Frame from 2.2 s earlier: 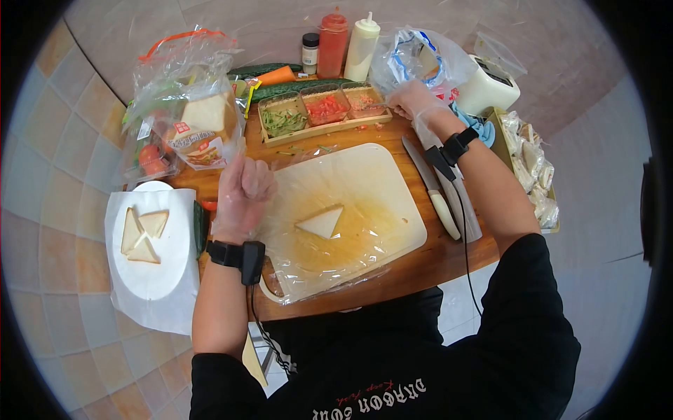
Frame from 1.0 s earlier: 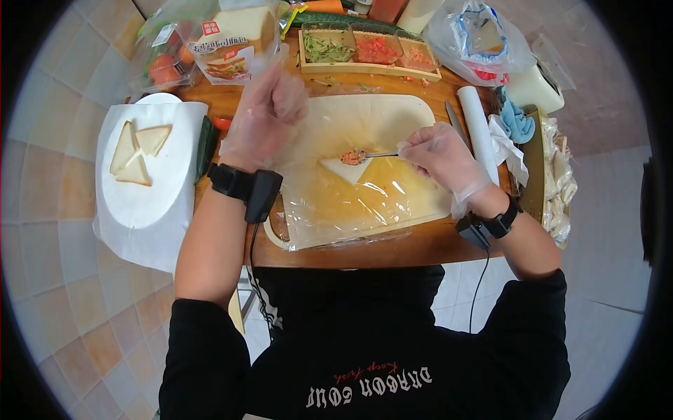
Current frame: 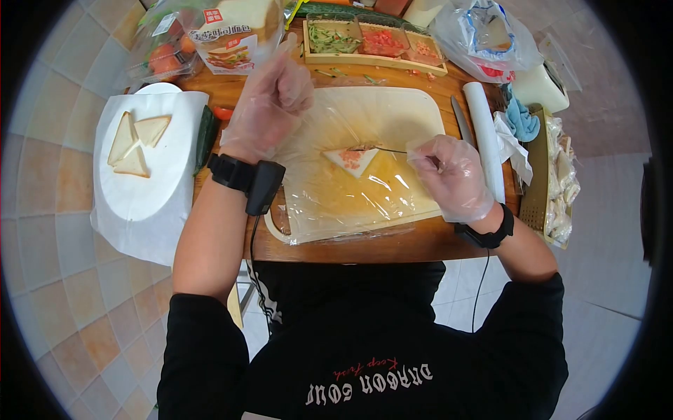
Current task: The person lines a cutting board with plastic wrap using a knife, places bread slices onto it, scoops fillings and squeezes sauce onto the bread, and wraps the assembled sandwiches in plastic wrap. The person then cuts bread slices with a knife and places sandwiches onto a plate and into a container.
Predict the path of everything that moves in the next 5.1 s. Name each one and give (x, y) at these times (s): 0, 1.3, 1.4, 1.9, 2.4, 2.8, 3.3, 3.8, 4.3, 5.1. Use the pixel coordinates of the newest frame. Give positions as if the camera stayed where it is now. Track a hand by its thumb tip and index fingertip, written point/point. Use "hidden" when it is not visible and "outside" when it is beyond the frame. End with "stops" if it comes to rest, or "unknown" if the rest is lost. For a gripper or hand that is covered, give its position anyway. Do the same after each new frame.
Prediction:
small metal spoon: (379, 149) (377, 161) (391, 142) (401, 38) (394, 39) (398, 35) (404, 39) (407, 40) (382, 139) (383, 141)
spoonful of diced red tomato: hidden hidden hidden hidden hidden (373, 30) (380, 32) (384, 32) (360, 139) (347, 151)
left hand: (284, 49)/(277, 89) (281, 50)/(275, 90) (278, 50)/(275, 89) (286, 51)/(279, 92) (283, 47)/(276, 95) (283, 47)/(276, 94) (286, 52)/(279, 93) (284, 52)/(279, 93) (286, 53)/(279, 93) (305, 68)/(326, 74)
right hand: (415, 159)/(421, 160) (414, 175)/(416, 176) (426, 156)/(429, 160) (427, 46)/(425, 44) (411, 38)/(411, 46) (418, 40)/(424, 50) (423, 40)/(429, 51) (430, 40)/(435, 51) (417, 135)/(423, 150) (419, 148)/(425, 151)

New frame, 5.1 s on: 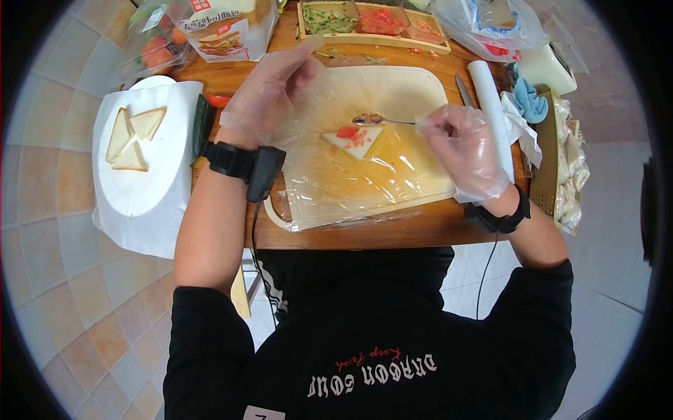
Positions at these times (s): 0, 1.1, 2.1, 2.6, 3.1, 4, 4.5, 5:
small metal spoon: (385, 121) (374, 129) (349, 15) (339, 12) (341, 12) (350, 8) (355, 4) outside
spoonful of shredded cucumber: hidden hidden hidden hidden hidden (331, 15) (335, 12) (341, 3)
left hand: (299, 49)/(322, 54) (299, 43)/(304, 67) (310, 71)/(324, 63) (331, 69)/(312, 95) (332, 63)/(318, 91) (331, 64)/(314, 89) (332, 63)/(313, 92) (296, 44)/(289, 75)
right hand: (423, 128)/(429, 131) (417, 137)/(418, 138) (367, 9)/(369, 9) (359, 3)/(366, 10) (357, 4)/(368, 13) (373, 3)/(377, 14) outside/(381, 10) outside/(408, 4)

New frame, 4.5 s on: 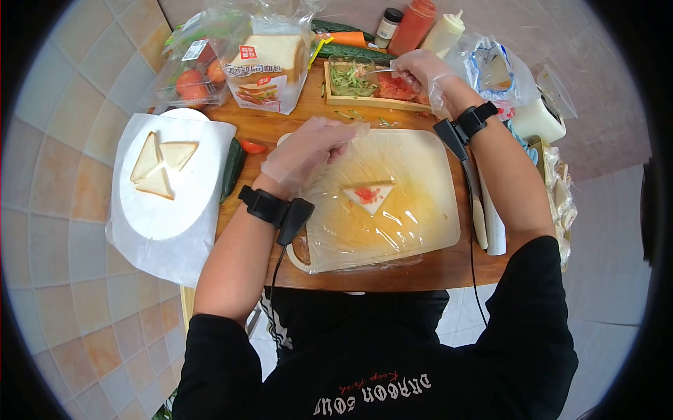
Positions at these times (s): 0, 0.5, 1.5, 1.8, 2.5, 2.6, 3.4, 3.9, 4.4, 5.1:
small metal spoon: (376, 70) (387, 69) (391, 184) (391, 198) (374, 82) stops
pale yellow sauce squeeze bottle: (443, 36) (443, 36) (443, 36) (443, 36) (443, 36) (443, 36) (441, 41) (475, 17) (444, 112) (406, 165)
spoonful of shredded cucumber: (356, 73) (365, 68) (369, 187) stops
left hand: (358, 129)/(340, 152) (329, 107)/(320, 134) (323, 109)/(332, 114) (328, 123)/(337, 103) (316, 97)/(306, 121) (315, 97)/(308, 122) (317, 98)/(308, 121) (318, 98)/(309, 121) (309, 95)/(303, 118) (310, 91)/(304, 119)
right hand: (396, 65)/(397, 76) (415, 64)/(422, 75) (422, 197)/(423, 190) (423, 219)/(424, 212) (386, 80)/(390, 85) (381, 78)/(385, 82) (427, 37)/(437, 39) (469, 14)/(478, 10) (477, 115)/(450, 78) (430, 144)/(392, 133)

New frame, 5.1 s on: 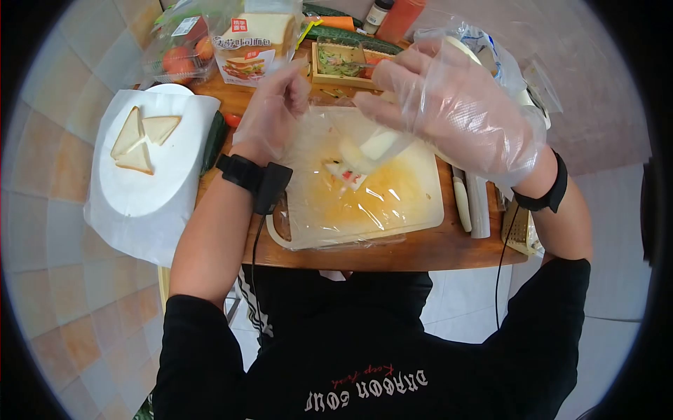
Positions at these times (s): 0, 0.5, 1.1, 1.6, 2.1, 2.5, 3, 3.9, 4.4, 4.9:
pale yellow sauce squeeze bottle: (394, 128) (460, 19) (431, 24) (424, 26) (439, 45) stops
triangular white bread slice: (161, 128) (161, 128) (161, 128) (161, 128) (161, 128) (161, 128) (162, 127) (294, 135) (368, 163) (358, 168)
left hand: (298, 64)/(290, 90) (299, 71)/(294, 92) (293, 68)/(293, 87) (298, 67)/(292, 90) (306, 64)/(328, 79) (197, 75)/(194, 64) (151, 132)/(155, 119) (282, 125)/(276, 122) (357, 162)/(355, 152) (342, 175)/(347, 151)
right hand: (417, 113)/(380, 100) (449, 32)/(451, 12) (422, 20)/(437, 21) (417, 26)/(425, 23) (485, 40)/(480, 33) (521, 176)/(508, 151) (488, 210)/(479, 191) (441, 190)/(428, 172) (391, 162)/(382, 147) (380, 163)/(371, 154)

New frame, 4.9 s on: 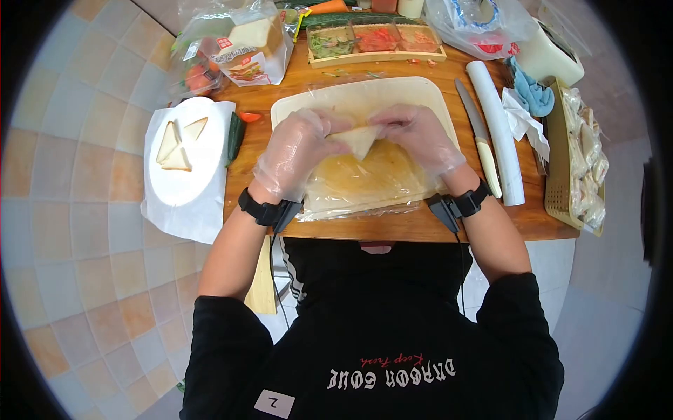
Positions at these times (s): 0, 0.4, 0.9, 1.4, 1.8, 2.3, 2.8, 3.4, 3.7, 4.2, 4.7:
left hand: (340, 148)/(343, 125) (341, 150)/(345, 133) (342, 154)/(353, 145) (342, 150)/(345, 145) (323, 149)/(338, 138) (324, 151)/(344, 139) (310, 103)/(341, 91) (299, 87)/(313, 91) stops
right hand: (381, 131)/(372, 124) (377, 137)/(368, 127) (370, 152)/(359, 143) (368, 148)/(360, 143) (390, 144)/(362, 134) (389, 153)/(359, 138) (402, 92)/(388, 79) (351, 39)/(356, 38) (352, 37)/(352, 36) (357, 24)/(359, 25) (347, 32)/(351, 30)

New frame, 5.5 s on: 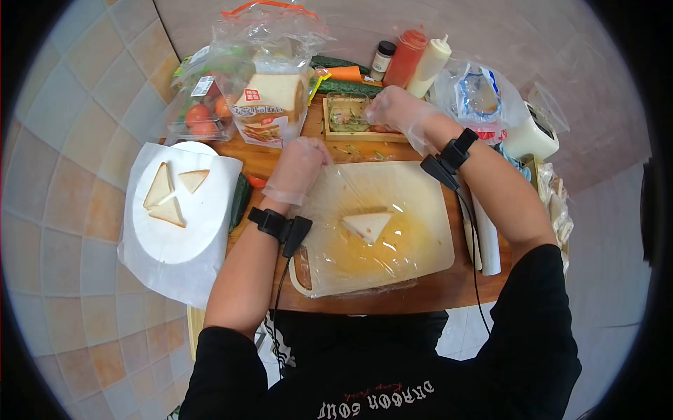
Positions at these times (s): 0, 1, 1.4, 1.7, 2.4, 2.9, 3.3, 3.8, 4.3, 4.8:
small metal spoon: (360, 117) (357, 120) (354, 120) (355, 120) (363, 117) (386, 148) (395, 211) (398, 196) (402, 114) (399, 121)
few cucumber shreds: hidden hidden hidden hidden (352, 116) (368, 140) (375, 211) (369, 218) stops
right hand: (369, 119)/(368, 118) (371, 120)/(385, 130) (374, 121)/(376, 127) (372, 124)/(376, 130) (374, 117)/(377, 125) (418, 155)/(408, 154) (422, 213)/(420, 210) (429, 199)/(428, 193) (414, 114)/(416, 111) (413, 121)/(414, 117)

